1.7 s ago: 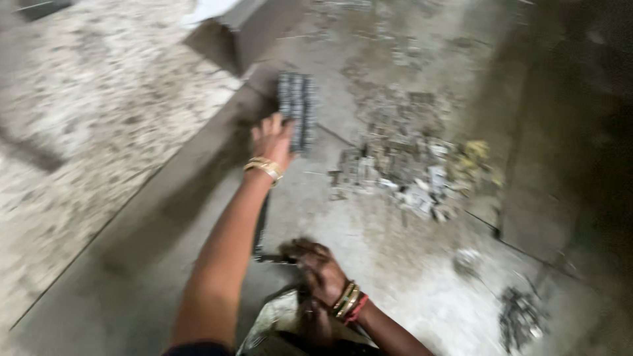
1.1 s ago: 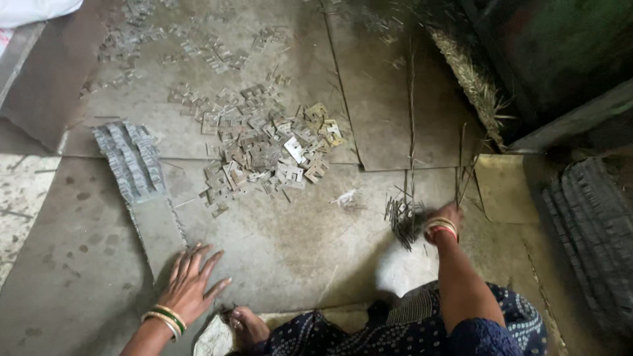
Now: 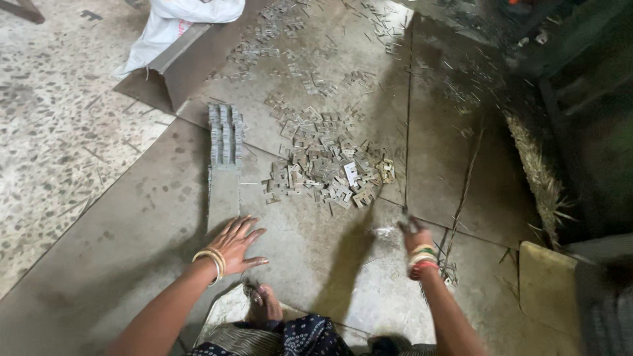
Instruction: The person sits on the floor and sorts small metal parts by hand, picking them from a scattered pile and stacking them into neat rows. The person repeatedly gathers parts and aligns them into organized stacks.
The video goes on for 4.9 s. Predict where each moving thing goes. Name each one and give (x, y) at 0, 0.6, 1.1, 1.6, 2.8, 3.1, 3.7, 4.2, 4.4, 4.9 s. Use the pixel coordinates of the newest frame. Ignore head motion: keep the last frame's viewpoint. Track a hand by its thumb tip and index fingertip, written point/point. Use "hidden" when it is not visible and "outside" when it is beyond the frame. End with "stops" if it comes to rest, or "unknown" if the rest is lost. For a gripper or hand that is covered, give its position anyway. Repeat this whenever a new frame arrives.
long bent metal wire: (407, 203) (383, 245) (394, 240) (407, 232) (328, 166) (365, 221) (379, 238) (384, 187) (368, 150) (372, 220)
heap of loose E-shaped metal plates: (331, 170) (324, 186) (320, 192) (328, 191) (314, 185) (320, 190) (328, 192) (335, 197) stops
right hand: (401, 231)/(413, 223) (380, 261)/(388, 245) (398, 261)/(405, 248) (401, 249)/(408, 242) (334, 188)/(338, 176) (376, 250)/(379, 235) (400, 259)/(396, 244) (382, 196)/(390, 184) (362, 171)/(372, 165) (373, 233)/(374, 221)

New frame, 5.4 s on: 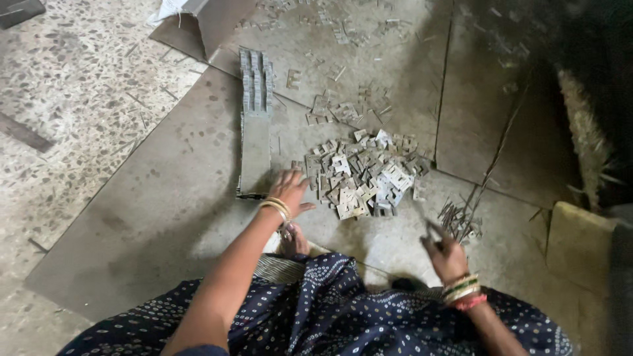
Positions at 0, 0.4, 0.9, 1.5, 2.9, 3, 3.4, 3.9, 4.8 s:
long bent metal wire: (427, 222) (472, 200) (464, 194) stops
small stack of E-shaped metal plates: hidden hidden (335, 198) (322, 180) (323, 205) (324, 211) (326, 223) (323, 214) (323, 221)
left hand: (313, 207)/(306, 180) (340, 210)/(331, 188) (339, 210)/(331, 186) (331, 179)/(322, 174) (314, 179)/(337, 194) (316, 187)/(332, 198) (314, 192)/(316, 195) (321, 196)/(324, 199) (321, 197)/(318, 199)
right hand: (429, 236)/(436, 220) (449, 220)/(466, 211) (417, 217)/(427, 208) (377, 216)/(378, 204) (398, 193)/(396, 187) (398, 194)/(398, 189) (378, 203)/(379, 196) (368, 211)/(362, 201) (351, 232)/(340, 214)

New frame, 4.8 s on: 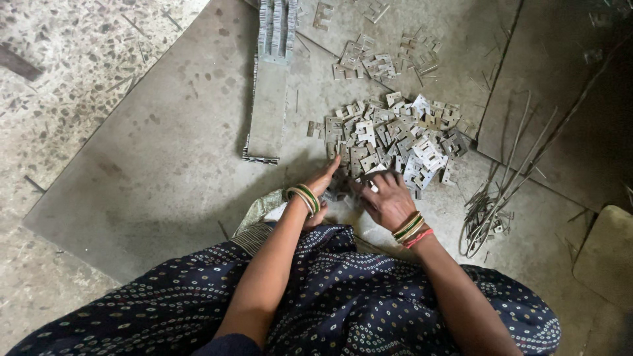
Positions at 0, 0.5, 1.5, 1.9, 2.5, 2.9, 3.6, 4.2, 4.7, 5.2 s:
small stack of E-shaped metal plates: (338, 184) (335, 185) (337, 181) (341, 183) (341, 189) (351, 183) (363, 182) (357, 190) stops
left hand: (340, 159)/(336, 159) (339, 158)/(336, 157) (330, 152)/(333, 157) (334, 157)/(352, 171) (336, 163)/(351, 177) (354, 170)/(350, 158) (362, 171)/(362, 159) (363, 182)/(355, 166) (350, 165)/(359, 168) (345, 165)/(354, 166)
right hand: (367, 202)/(358, 181) (389, 186)/(375, 168) (385, 174)/(391, 164) (430, 165)/(437, 159) (423, 160)/(431, 156) (403, 168)/(405, 163) (417, 188)/(419, 180) (409, 188)/(413, 183) (415, 183)/(418, 177) (407, 187)/(419, 182)

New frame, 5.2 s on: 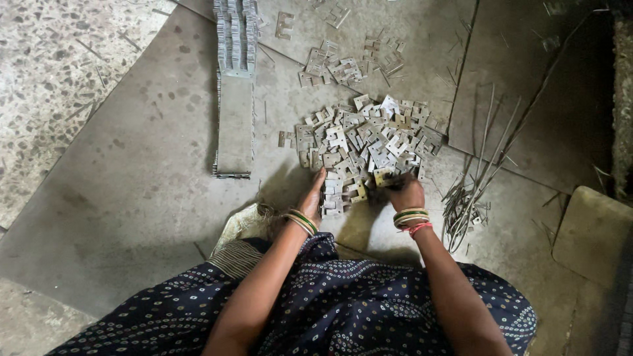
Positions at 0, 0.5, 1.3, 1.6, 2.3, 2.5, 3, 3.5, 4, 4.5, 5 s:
left hand: (322, 170)/(332, 169) (327, 177)/(340, 191) (318, 171)/(341, 184) (322, 172)/(344, 184) (318, 169)/(332, 177) (320, 168)/(341, 185) (318, 170)/(330, 181) (310, 167)/(336, 181) (311, 170)/(313, 178) (319, 173)/(321, 173) (321, 170)/(336, 178)
right hand: (387, 185)/(397, 179) (380, 181)/(391, 175) (395, 179)/(401, 171) (399, 180)/(409, 178) (397, 185)/(411, 185) (399, 179)/(403, 175) (379, 169)/(392, 151) (381, 172)/(378, 158) (379, 176)/(380, 169) (381, 169)/(385, 156) (357, 178)/(358, 169)

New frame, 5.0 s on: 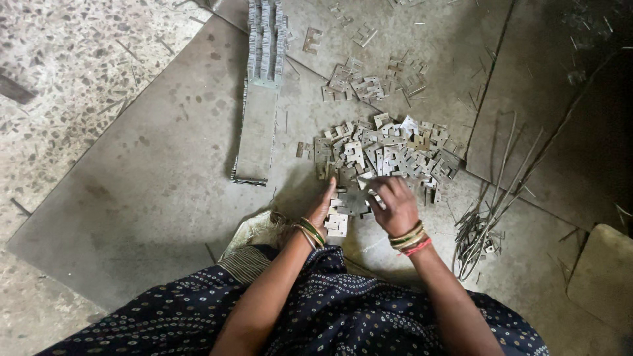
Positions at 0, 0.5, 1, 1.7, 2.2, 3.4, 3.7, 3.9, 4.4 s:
left hand: (335, 183)/(349, 192) (338, 185)/(346, 192) (329, 180)/(344, 187) (338, 183)/(348, 188) (350, 195)/(355, 193) (350, 191)/(356, 192) (344, 187)/(349, 186) (346, 189)/(351, 186) (350, 198)/(352, 195)
right hand: (371, 194)/(373, 186) (368, 203)/(378, 182) (390, 193)/(390, 187) (391, 196)/(393, 198) (404, 200)/(412, 202) (388, 209)/(399, 202) (384, 223)/(389, 220) (379, 213)/(383, 207) (399, 167)/(411, 164)

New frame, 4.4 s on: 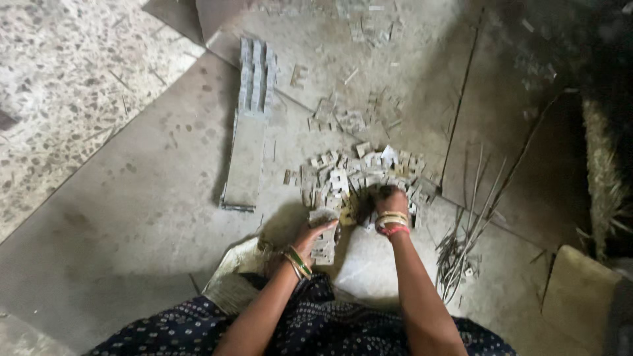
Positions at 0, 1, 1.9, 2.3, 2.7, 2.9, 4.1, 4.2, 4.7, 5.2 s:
left hand: (334, 224)/(335, 221) (336, 224)/(338, 219) (329, 215)/(332, 212) (320, 211)/(333, 217) (324, 214)/(331, 213) (318, 211)/(323, 212) (310, 218)/(321, 220) (309, 218)/(317, 217) (319, 217)/(326, 215) (320, 218)/(326, 214)
right hand: (380, 194)/(391, 191) (379, 212)/(390, 208) (365, 218)/(374, 214) (365, 217)/(361, 205) (378, 234)/(361, 206) (378, 223)/(373, 214) (368, 216)/(377, 209) (374, 213)/(382, 208) (364, 222)/(366, 214) (374, 230)/(373, 215)

